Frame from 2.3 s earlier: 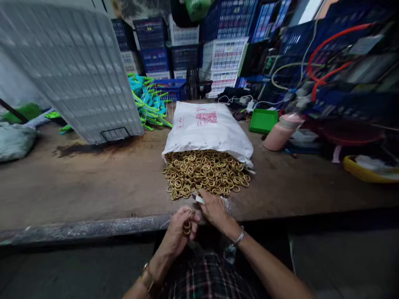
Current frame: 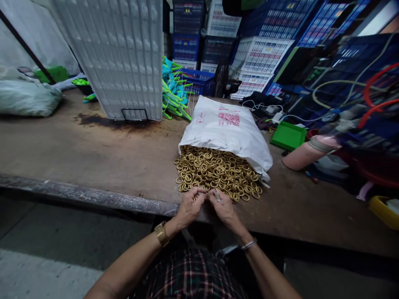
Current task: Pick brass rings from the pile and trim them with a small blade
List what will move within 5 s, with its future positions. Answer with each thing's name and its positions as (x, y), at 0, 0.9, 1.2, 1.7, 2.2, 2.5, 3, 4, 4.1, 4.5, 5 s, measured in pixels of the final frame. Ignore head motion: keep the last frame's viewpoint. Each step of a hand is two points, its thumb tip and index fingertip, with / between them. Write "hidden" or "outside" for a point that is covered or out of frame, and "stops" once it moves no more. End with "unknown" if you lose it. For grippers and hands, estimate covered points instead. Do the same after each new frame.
small blade with white handle: (218, 197) (215, 193) (216, 196) (206, 199) (204, 199) (207, 193) (213, 194) (218, 200) (216, 200) (213, 202) (214, 206)
brass ring: hidden hidden hidden hidden hidden hidden (204, 194) (206, 205) stops
right hand: (209, 194)/(210, 199) (206, 191)/(209, 200) (211, 193)/(209, 198) (211, 204)/(204, 198) (208, 204)/(202, 199) (206, 196)/(204, 197) (206, 191)/(204, 198) (209, 199)/(206, 202) (208, 200)/(204, 201) (209, 202)/(207, 204) (210, 204)/(207, 204)

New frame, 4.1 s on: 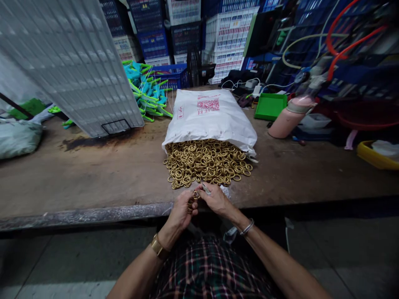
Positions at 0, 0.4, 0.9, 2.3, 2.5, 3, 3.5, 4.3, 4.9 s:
small blade with white handle: (206, 189) (204, 191) (206, 195) (207, 194) (208, 192) (202, 199) (199, 189) (193, 178) (207, 185)
handful of brass rings: (191, 205) hidden hidden hidden hidden hidden (187, 213) (179, 209) (185, 202)
brass ring: (196, 195) (198, 196) (199, 196) (198, 198) (198, 197) (197, 198) (198, 204) hidden hidden
left hand: (196, 191)/(195, 194) (197, 192)/(196, 197) (199, 192)/(197, 198) (197, 196)/(197, 203) (198, 196)/(198, 204) (197, 196)/(196, 203) (196, 204)/(195, 212) (181, 195)/(183, 199) (197, 197)/(199, 192)
right hand: (199, 190)/(196, 193) (201, 192)/(199, 195) (202, 194)/(199, 195) (199, 194)/(199, 198) (201, 192)/(200, 197) (206, 203)/(199, 202) (204, 195)/(199, 192) (193, 180)/(192, 181) (198, 191)/(199, 190)

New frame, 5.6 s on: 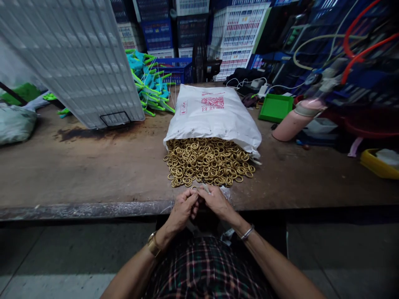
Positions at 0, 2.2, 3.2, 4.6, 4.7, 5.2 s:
small blade with white handle: (207, 189) (197, 190) (218, 200) (203, 206) (202, 206) (213, 191)
left hand: (198, 194)/(199, 198) (213, 223)/(212, 222) (202, 208)/(204, 207) (197, 202)/(198, 207) (197, 202)/(198, 207) (199, 206)/(200, 212)
right hand: (198, 189)/(200, 197) (202, 195)/(195, 189) (208, 199)/(208, 207) (207, 210)/(201, 209) (207, 210)/(201, 208) (216, 194)/(213, 192)

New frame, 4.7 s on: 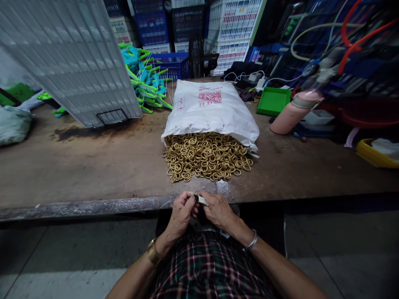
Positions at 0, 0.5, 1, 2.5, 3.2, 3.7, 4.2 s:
small blade with white handle: (201, 199) (211, 185) (218, 177) (203, 182) (202, 179) stops
right hand: (206, 204)/(200, 202) (215, 188)/(211, 186) (218, 179)/(217, 177) (195, 180)/(196, 185) (194, 179)/(197, 186) unknown

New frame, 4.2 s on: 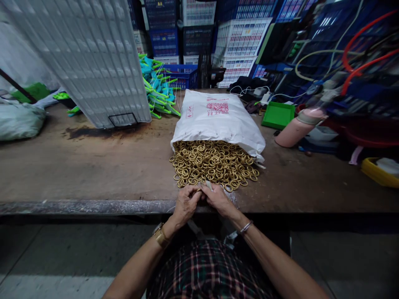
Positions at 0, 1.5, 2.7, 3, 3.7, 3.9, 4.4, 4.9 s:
small blade with white handle: (209, 185) (206, 191) (205, 187) (206, 185) (203, 191) (206, 188) (205, 188) (202, 196)
left hand: (200, 192)/(203, 193) (198, 188)/(197, 194) (197, 190)/(197, 196) (192, 186)/(196, 193) (194, 191)/(195, 195) stops
right hand: (202, 185)/(203, 194) (205, 191)/(203, 195) (204, 188)/(203, 193) (197, 186)/(200, 196) (197, 190)/(195, 192) (198, 186)/(201, 197) (198, 188)/(200, 196) (205, 200)/(199, 200)

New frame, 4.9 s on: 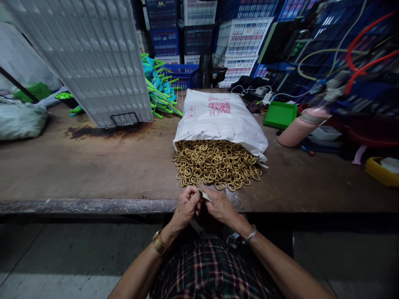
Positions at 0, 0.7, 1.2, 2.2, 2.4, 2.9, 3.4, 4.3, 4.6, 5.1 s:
small blade with white handle: (205, 196) (204, 185) (195, 184) (212, 182) (215, 183) (216, 179) (214, 180) (203, 189) (204, 184) (206, 185)
small bunch of brass rings: hidden (191, 216) (186, 207) hidden hidden hidden hidden hidden hidden hidden
left hand: (201, 192)/(199, 196) (196, 197)/(196, 203) (189, 192)/(190, 197) (201, 180)/(201, 181) (207, 181)/(205, 184) (209, 185)/(208, 189) (207, 185)/(206, 190) (202, 185)/(200, 191) (200, 191)/(198, 197) (194, 186)/(195, 192)
right hand: (208, 200)/(202, 200) (206, 189)/(203, 187) (197, 185)/(196, 181) (207, 180)/(207, 187) (208, 180)/(210, 187) (209, 179)/(212, 187) (208, 178)/(208, 185) (209, 195)/(203, 189) (205, 188)/(202, 188) (198, 187)/(196, 193)

